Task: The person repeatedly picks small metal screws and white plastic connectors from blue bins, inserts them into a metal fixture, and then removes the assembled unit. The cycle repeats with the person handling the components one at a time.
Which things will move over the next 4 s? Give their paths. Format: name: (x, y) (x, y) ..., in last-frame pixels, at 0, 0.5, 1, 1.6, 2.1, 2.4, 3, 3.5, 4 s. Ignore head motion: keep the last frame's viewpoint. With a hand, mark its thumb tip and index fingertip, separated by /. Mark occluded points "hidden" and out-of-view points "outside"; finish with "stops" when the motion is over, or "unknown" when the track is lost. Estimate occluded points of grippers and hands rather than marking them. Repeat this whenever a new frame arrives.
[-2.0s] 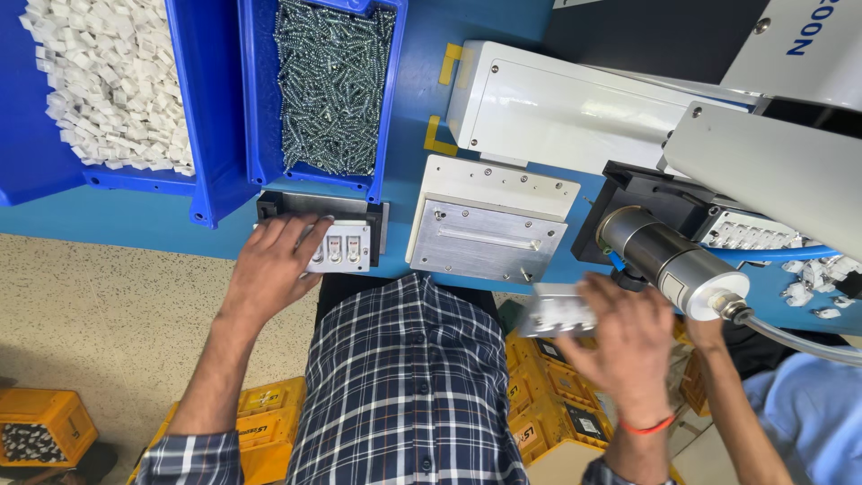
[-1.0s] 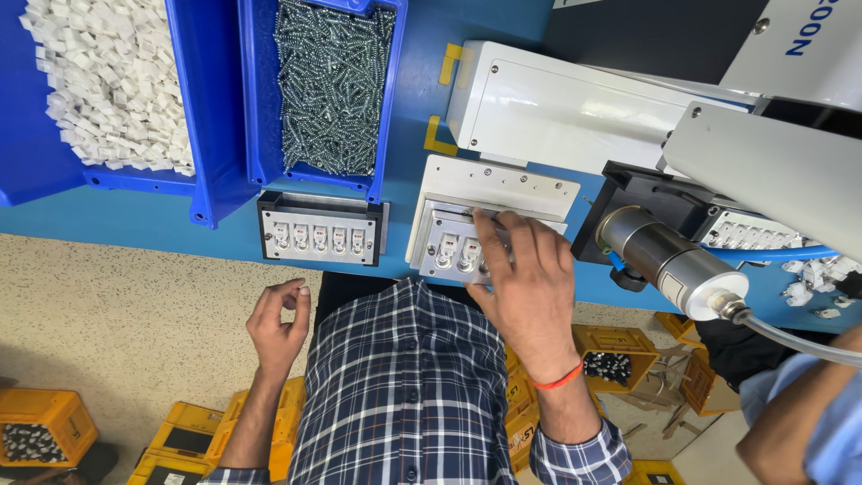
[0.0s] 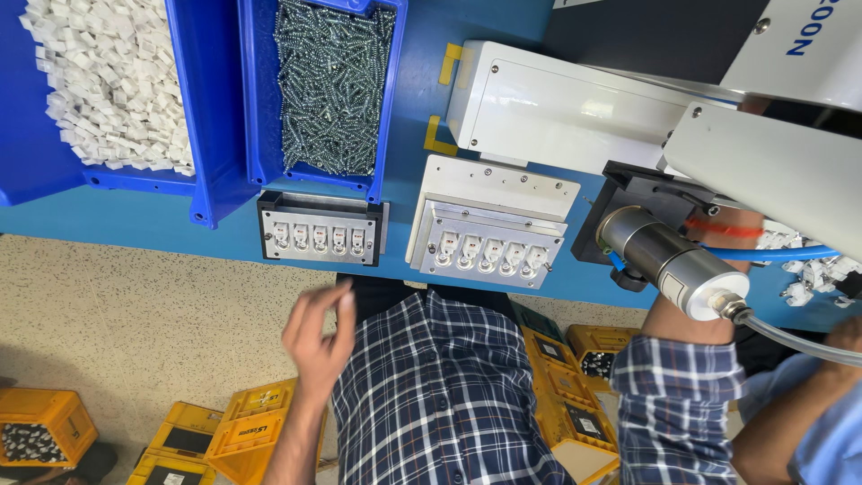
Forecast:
bunch of small metal screws: hidden hidden (325, 146) (287, 208) (245, 266) (250, 271) (272, 290) (269, 297) (252, 270)
left hand: (348, 294)/(347, 284) (332, 103)/(333, 75) (323, 140)/(311, 126) (280, 200)/(282, 188) (233, 262)/(242, 252) (238, 274)/(249, 264) (266, 297)/(279, 285) (272, 313)/(283, 304) (267, 281)/(276, 273)
right hand: (738, 113)/(765, 88) (609, 293)/(635, 282) (589, 324)/(593, 318) (329, 325)/(345, 308) (252, 310)/(251, 292) (265, 311)/(258, 289) (284, 317)/(293, 304) (289, 318)/(296, 306) (344, 265)/(352, 258)

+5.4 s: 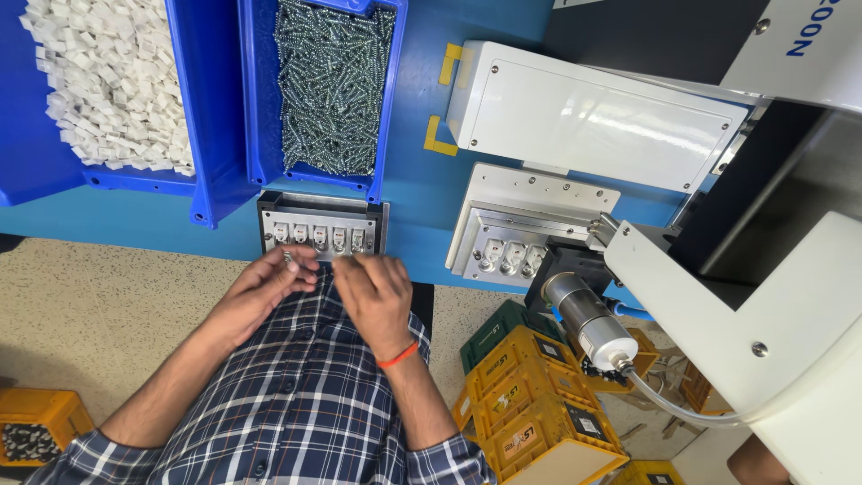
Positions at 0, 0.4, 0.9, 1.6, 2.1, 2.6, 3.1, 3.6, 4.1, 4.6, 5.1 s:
bunch of small metal screws: (288, 260) (270, 272) (276, 285) (257, 272) (269, 284) (248, 272) hidden hidden hidden hidden hidden
left hand: (292, 270)/(312, 259) (271, 278)/(287, 266) (285, 295)/(295, 289) (256, 276)/(266, 266) (267, 289)/(279, 279) (245, 279)/(247, 267) (249, 294)/(248, 283) (208, 263)/(214, 255) (234, 195)/(185, 144) (176, 91)/(171, 79) (98, 110)/(96, 124)
right hand: (334, 268)/(342, 262) (342, 251)/(341, 240) (290, 298)/(286, 288) (324, 248)/(322, 239) (278, 294)/(278, 282) (304, 255)/(306, 248) (269, 296)/(247, 281) (283, 253)/(281, 242) (299, 264)/(285, 242) (333, 301)/(338, 284) (299, 311)/(305, 290)

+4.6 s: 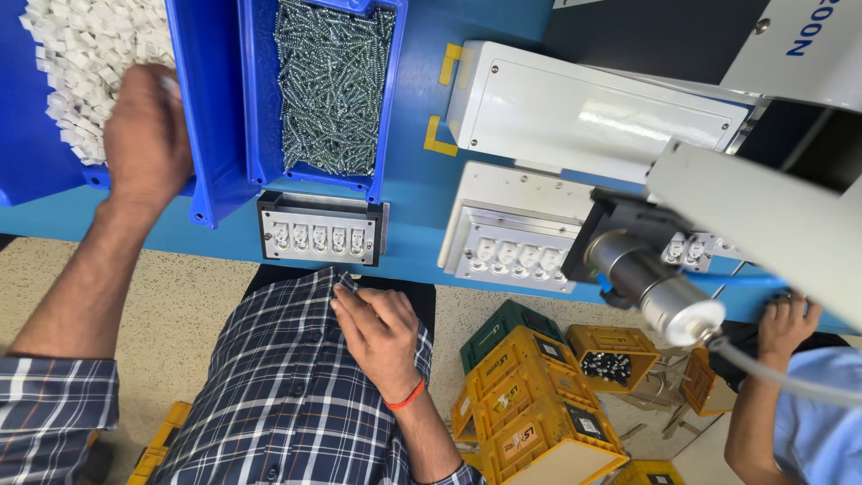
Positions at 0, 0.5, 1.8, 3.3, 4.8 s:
handful of white plastic connectors: hidden (121, 129) (117, 159) (288, 276) (266, 271)
left hand: (175, 97)/(169, 85) (97, 117)/(95, 131) (83, 139)/(101, 153) (283, 277)/(308, 274) (255, 260)/(276, 265)
right hand: (332, 305)/(337, 289) (298, 316)/(304, 295) (328, 280)/(322, 272) (322, 275)/(329, 256) (339, 237)/(333, 233)

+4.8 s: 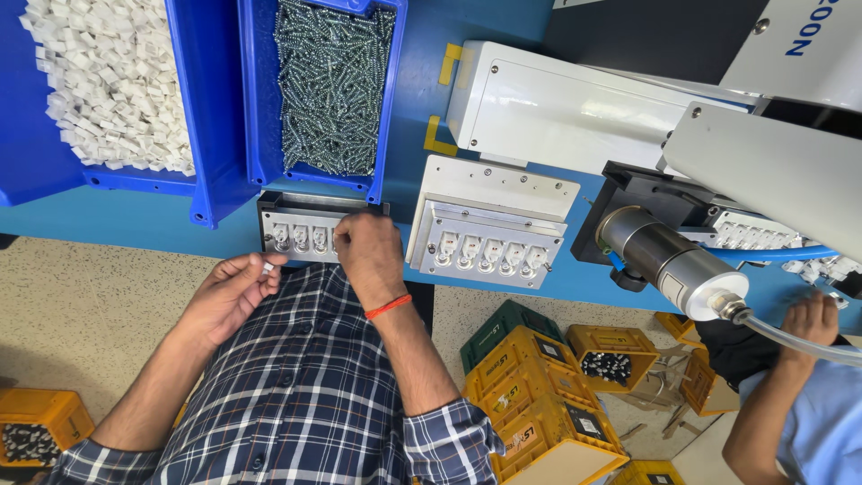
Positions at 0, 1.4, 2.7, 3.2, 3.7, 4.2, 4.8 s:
handful of white plastic connectors: (267, 268) (256, 268) (238, 265) (252, 261) hidden hidden hidden
left hand: (256, 257)/(277, 262) (248, 267)/(265, 263) (228, 265)/(241, 256) (240, 257)/(255, 257) (200, 240)/(211, 252) (141, 223)/(134, 215) (230, 250)/(235, 236)
right hand: (340, 235)/(335, 231) (319, 233)/(315, 229) (303, 231)/(296, 230) (304, 230)/(297, 229) (280, 252)/(276, 243) (279, 236)/(276, 234) (281, 231)/(280, 232)

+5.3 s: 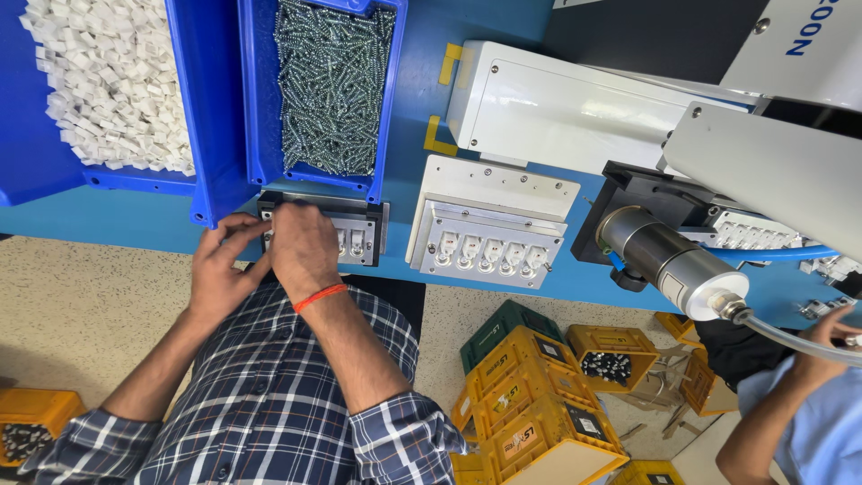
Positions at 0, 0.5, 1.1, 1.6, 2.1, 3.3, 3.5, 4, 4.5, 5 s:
five-slot metal fixture plate: (319, 237) (319, 237) (319, 237) (319, 237) (319, 237) (354, 302) (530, 304) hidden hidden hidden
five-slot metal fixture plate: (492, 252) (492, 252) (492, 252) (492, 252) (492, 252) (492, 252) (492, 252) (502, 262) (319, 273) (324, 240)
five-slot metal fixture plate: hidden hidden hidden hidden hidden hidden hidden hidden (639, 279) (507, 279)
bunch of assembled white switch units: hidden hidden (315, 240) (244, 261) (222, 269) hidden hidden hidden hidden hidden
left hand: (275, 252)/(268, 225) (278, 247)/(269, 226) (311, 255)/(305, 227) (215, 246)/(239, 254) (191, 247)/(221, 254) (120, 266)/(50, 254) (400, 306)/(376, 280) (485, 261)/(510, 230) (322, 302)/(322, 240) (332, 264)/(328, 210)
right hand: (279, 233)/(281, 230) (284, 240)/(288, 229) (339, 249)/(340, 231) (356, 249)/(348, 229) (357, 249)/(358, 230) (358, 299)/(360, 272) (521, 317)/(531, 287) (693, 288)/(717, 283) (631, 283)/(653, 260) (494, 301)/(511, 247)

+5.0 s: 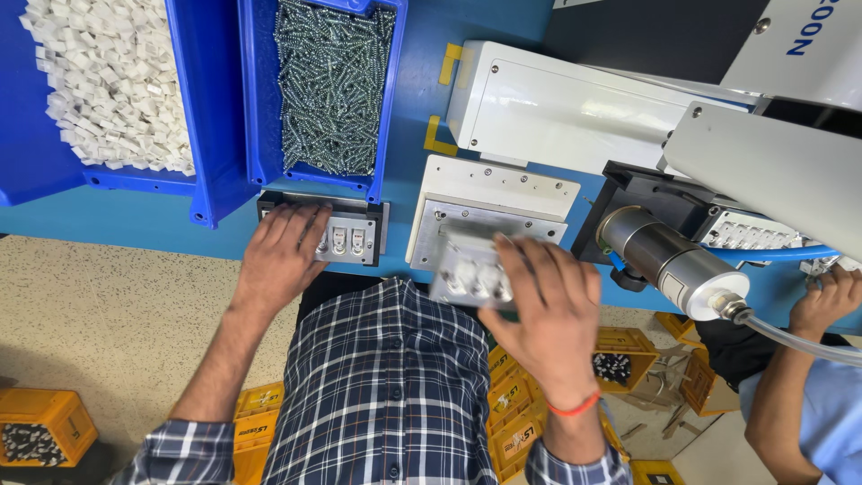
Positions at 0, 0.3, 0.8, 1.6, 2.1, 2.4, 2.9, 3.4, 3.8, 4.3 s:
five-slot metal fixture plate: (501, 275) (484, 258) (493, 246) stops
bunch of small metal screws: hidden hidden hidden hidden hidden hidden (315, 127) (309, 286) (281, 279) (264, 282)
left hand: (328, 262)/(324, 209) (376, 307)/(380, 276) (401, 310)/(415, 277) (361, 155)/(352, 102) (350, 143)/(343, 123) (352, 136)/(350, 123) (317, 121)/(328, 128) (323, 293)/(329, 293) (284, 285)/(302, 280) (269, 287)/(280, 280)
right hand: (489, 297)/(505, 243) (472, 289)/(480, 221) (551, 260)/(608, 214) (611, 251)/(634, 242) (496, 317)/(506, 309) (467, 321)/(474, 314) (412, 331)/(416, 324) (330, 310)/(336, 294) (355, 265)/(358, 257) (343, 259)/(342, 251)

